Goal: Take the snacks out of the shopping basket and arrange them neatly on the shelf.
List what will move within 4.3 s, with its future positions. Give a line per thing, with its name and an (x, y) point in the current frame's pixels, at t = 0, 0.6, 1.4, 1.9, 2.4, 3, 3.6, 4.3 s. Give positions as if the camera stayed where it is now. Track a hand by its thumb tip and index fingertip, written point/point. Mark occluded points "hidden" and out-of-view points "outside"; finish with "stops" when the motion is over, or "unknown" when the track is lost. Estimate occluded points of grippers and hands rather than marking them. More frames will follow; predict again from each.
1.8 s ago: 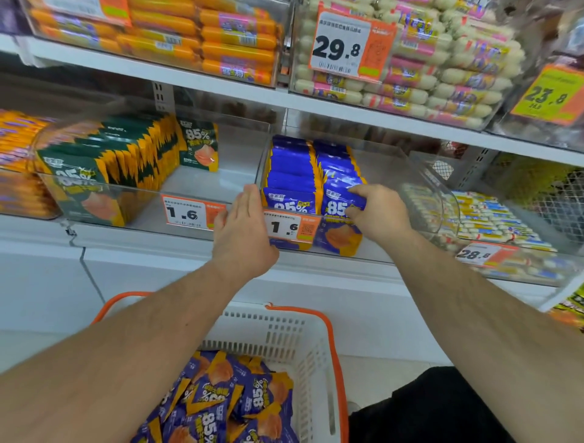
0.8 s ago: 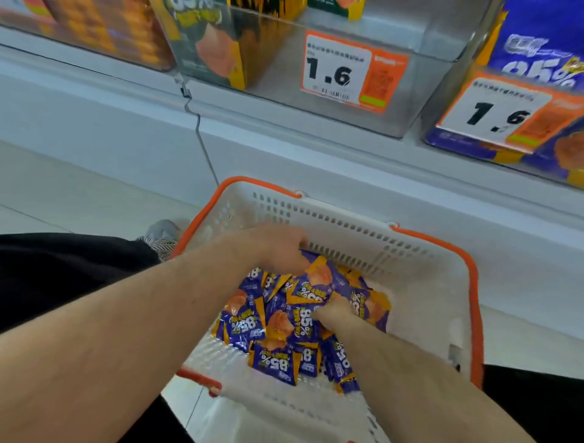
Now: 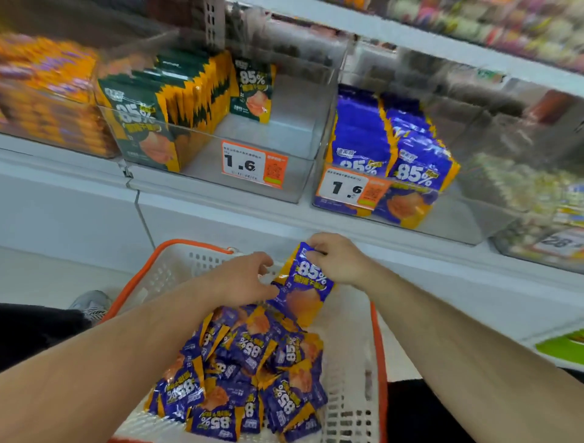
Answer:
purple 85% snack packet: (304, 284) (405, 177) (411, 186) (414, 200) stops
purple 85% snack packet: hidden hidden hidden (258, 342) (249, 338) (249, 336) (309, 239) (468, 144)
left hand: (279, 289)/(273, 259) (372, 195)/(367, 170) (340, 204)/(329, 148) (297, 243)/(299, 198) (244, 284)/(249, 264) (241, 280)/(243, 259) (298, 256)/(301, 248) (353, 194)/(331, 124)
right hand: (309, 254)/(306, 260) (434, 161)/(427, 145) (427, 174)/(432, 151) (331, 219)/(328, 207) (261, 338)/(262, 321) (261, 322)/(260, 318) (314, 242)/(312, 241) (495, 132)/(503, 116)

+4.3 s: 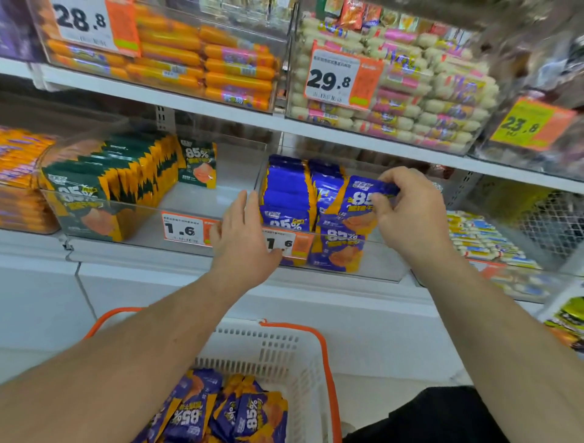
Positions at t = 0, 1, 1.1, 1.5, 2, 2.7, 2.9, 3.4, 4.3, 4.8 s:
purple 85% snack packet: (359, 204) (339, 240) (336, 239) (346, 245) (346, 245) (346, 245) (346, 245) hidden hidden hidden
purple 85% snack packet: hidden hidden hidden (249, 411) (235, 401) (245, 383) (246, 345) (315, 261) (337, 241) (336, 242)
left hand: (281, 249)/(255, 193) (274, 261)/(260, 210) (274, 261)/(258, 206) (224, 326)/(233, 294) (196, 368)/(194, 364) (205, 369)/(206, 335) (227, 348)/(216, 317) (304, 264)/(305, 249) (273, 256)/(256, 206) (276, 257)/(261, 211)
right hand: (374, 194)/(377, 183) (346, 224)/(351, 215) (344, 225)/(350, 209) (249, 306)/(247, 303) (243, 418)/(241, 393) (245, 360)/(252, 359) (259, 316)/(268, 316) (326, 246)/(327, 237) (345, 228)/(349, 218) (352, 225)/(356, 218)

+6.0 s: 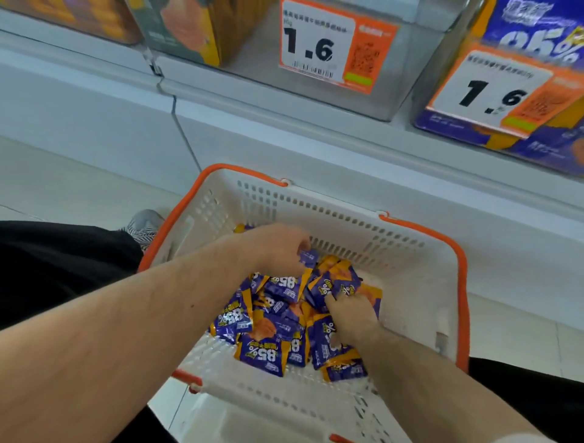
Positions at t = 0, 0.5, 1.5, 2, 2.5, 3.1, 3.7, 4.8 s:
purple 85% snack packet: (330, 336) (348, 270) hidden outside outside outside stops
left hand: (307, 263)/(311, 243) (320, 253)/(318, 211) (569, 101)/outside (541, 114)/(568, 1) (532, 125)/(562, 19) outside outside outside
right hand: (333, 342)/(332, 295) (354, 268)/(360, 274) unknown

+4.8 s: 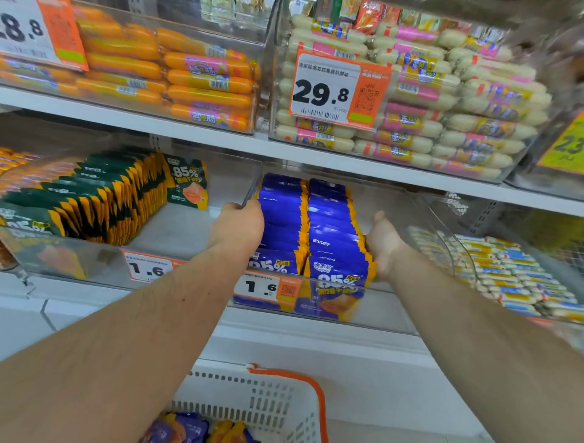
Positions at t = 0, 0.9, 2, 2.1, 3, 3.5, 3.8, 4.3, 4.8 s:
purple 85% snack packet: hidden outside outside outside (412, 256) (353, 277) (342, 283) (335, 293) (333, 291)
left hand: (249, 203)/(249, 209) (201, 402)/(213, 386) (179, 424)/(192, 403) (188, 406)/(196, 380) (313, 257)/(325, 236) (313, 238)/(320, 238) (317, 240)/(338, 232) (333, 257)/(329, 251) (331, 260)/(330, 246)
right hand: (372, 205)/(331, 240) (233, 366)/(234, 393) outside outside (424, 237)/(435, 241) (361, 258)/(369, 266) (353, 264)/(358, 268) (349, 267)/(377, 249) (341, 280)/(362, 256)

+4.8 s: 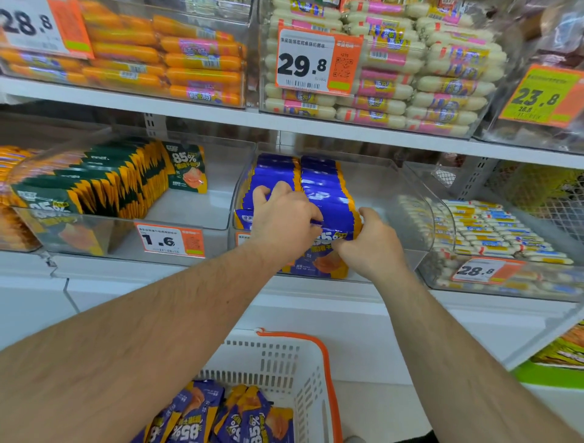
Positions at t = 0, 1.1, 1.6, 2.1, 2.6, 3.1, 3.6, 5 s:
purple 85% snack packet: hidden outside (233, 429) (248, 318) (324, 238) (374, 209) (365, 212) (327, 249)
left hand: (323, 220)/(321, 209) (212, 388)/(219, 379) (208, 391)/(197, 364) (227, 330)/(224, 320) (303, 233)/(301, 213) (322, 219)/(316, 210) (321, 222)/(314, 208) (321, 221)/(317, 216)
right hand: (333, 239)/(351, 217) outside/(254, 438) (242, 417)/(248, 413) (268, 332)/(265, 329) (333, 225)/(336, 225) (386, 201)/(391, 194) (379, 197)/(381, 195) (342, 228)/(351, 240)

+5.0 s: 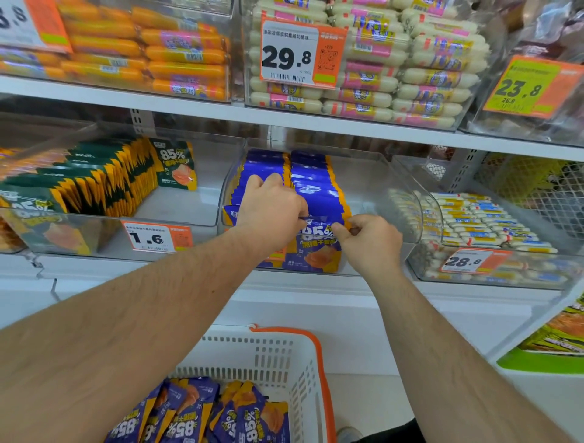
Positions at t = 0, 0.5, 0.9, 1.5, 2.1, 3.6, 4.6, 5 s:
purple 85% snack packet: hidden (182, 415) (182, 415) (201, 401) (289, 290) (343, 177) (348, 167) (348, 167)
left hand: (310, 215)/(307, 210) (203, 339)/(211, 329) (166, 368)/(174, 364) (175, 370)/(187, 355) (286, 287)/(285, 286) (341, 189)/(318, 168) (329, 187)/(328, 168) (244, 299)/(245, 276)
right hand: (332, 222)/(340, 233) (234, 341)/(234, 349) (202, 434)/(213, 434) (216, 395)/(213, 394) (306, 271)/(319, 264) (356, 170)/(356, 161) (339, 175)/(333, 178) (248, 278)/(247, 283)

